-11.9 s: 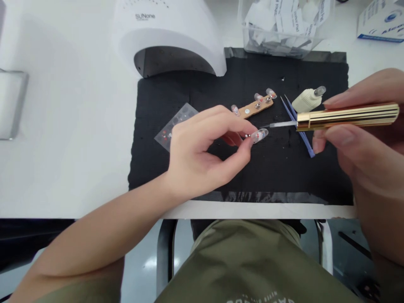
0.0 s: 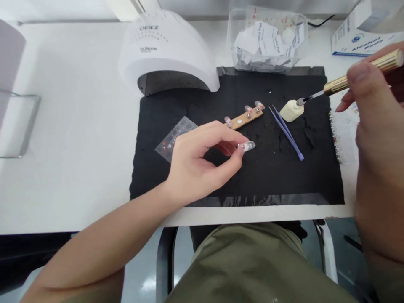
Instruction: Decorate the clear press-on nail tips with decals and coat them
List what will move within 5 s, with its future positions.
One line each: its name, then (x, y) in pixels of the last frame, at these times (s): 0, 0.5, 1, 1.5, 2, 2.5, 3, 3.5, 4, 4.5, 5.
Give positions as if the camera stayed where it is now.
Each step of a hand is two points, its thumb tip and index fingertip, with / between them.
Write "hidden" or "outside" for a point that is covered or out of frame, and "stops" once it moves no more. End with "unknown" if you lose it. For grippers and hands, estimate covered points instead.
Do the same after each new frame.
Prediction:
gold-handled polish brush cap: hidden (319, 91) (315, 91) (315, 90) (329, 81) stops
cream gel polish bottle: (292, 110) (292, 110) (292, 110) (292, 110) (303, 103) stops
decorated clear nail tip on metal peg: (248, 146) (249, 148) (250, 147) (249, 147) (251, 147) (253, 155) (252, 163) (268, 152) (275, 143) (268, 134) (259, 131)
pinkish clear nail tip on metal peg: (228, 121) (228, 121) (228, 121) (228, 121) (228, 121) (228, 121) (228, 121) (227, 121) (227, 120) (232, 126) (239, 131)
left hand: (242, 147)/(248, 152) (243, 150)/(249, 154) (243, 148)/(250, 154) (245, 149)/(250, 153) (246, 148)/(253, 154) (249, 155)/(255, 146) (253, 164)/(257, 147) (239, 150)/(245, 132) (218, 134)/(217, 104) (226, 141)/(226, 113) (233, 149)/(234, 120)

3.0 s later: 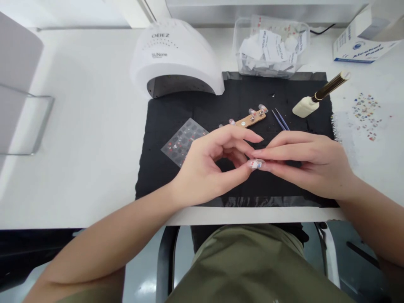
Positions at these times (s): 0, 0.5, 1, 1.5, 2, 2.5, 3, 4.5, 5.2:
decorated clear nail tip on metal peg: (256, 163) (272, 153) (279, 144) (272, 136) (263, 133) (260, 132) (252, 131) (253, 127) (251, 127)
pinkish clear nail tip on metal peg: (232, 122) (231, 122) (231, 122) (236, 128) (243, 133) (246, 135) stops
left hand: (258, 164)/(262, 148) (244, 150)/(250, 134) (222, 136)/(222, 107) (231, 143)/(230, 116) (237, 150)/(239, 122) (236, 151)/(242, 125) (236, 151)/(243, 125) (238, 150)/(243, 124) (236, 151)/(240, 118)
right hand: (261, 166)/(249, 162) (266, 162)/(266, 159) (274, 154)/(276, 149) (267, 144)/(270, 142) (260, 139)/(262, 137) (256, 137)/(260, 136) (252, 133)/(251, 134) (253, 129)/(248, 129) (262, 142)/(245, 140)

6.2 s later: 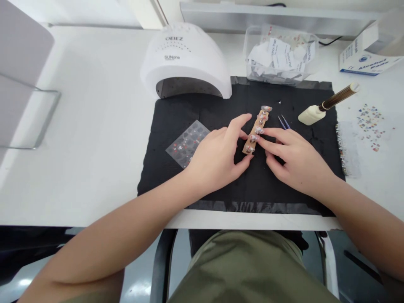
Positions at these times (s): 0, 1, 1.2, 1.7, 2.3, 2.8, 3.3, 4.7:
left hand: (244, 154)/(249, 119) (244, 152)/(250, 122) (244, 152)/(250, 122) (245, 153)/(250, 123) (245, 152)/(250, 126) stops

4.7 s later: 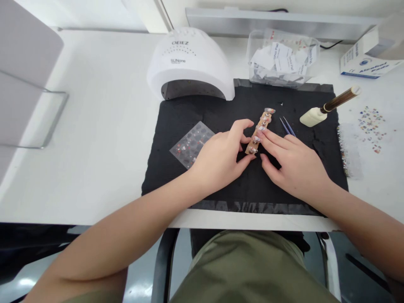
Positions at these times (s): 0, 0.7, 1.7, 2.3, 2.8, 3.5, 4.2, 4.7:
pinkish clear nail tip on metal peg: (256, 139) (256, 139) (257, 139) (258, 139) (263, 142) (271, 136) (266, 137) (260, 137)
left hand: (246, 155)/(252, 129) (247, 155)/(252, 128) (247, 155)/(252, 128) (247, 155)/(252, 127) (245, 152)/(248, 124) (260, 151)/(257, 147) (253, 145)/(259, 143) (253, 140)/(256, 139)
right hand: (264, 154)/(255, 134) (264, 155)/(254, 137) (265, 161)/(250, 146) (265, 161)/(253, 145) (268, 162)/(256, 145) (277, 164)/(257, 147) (271, 171)/(251, 146) (268, 174)/(248, 152)

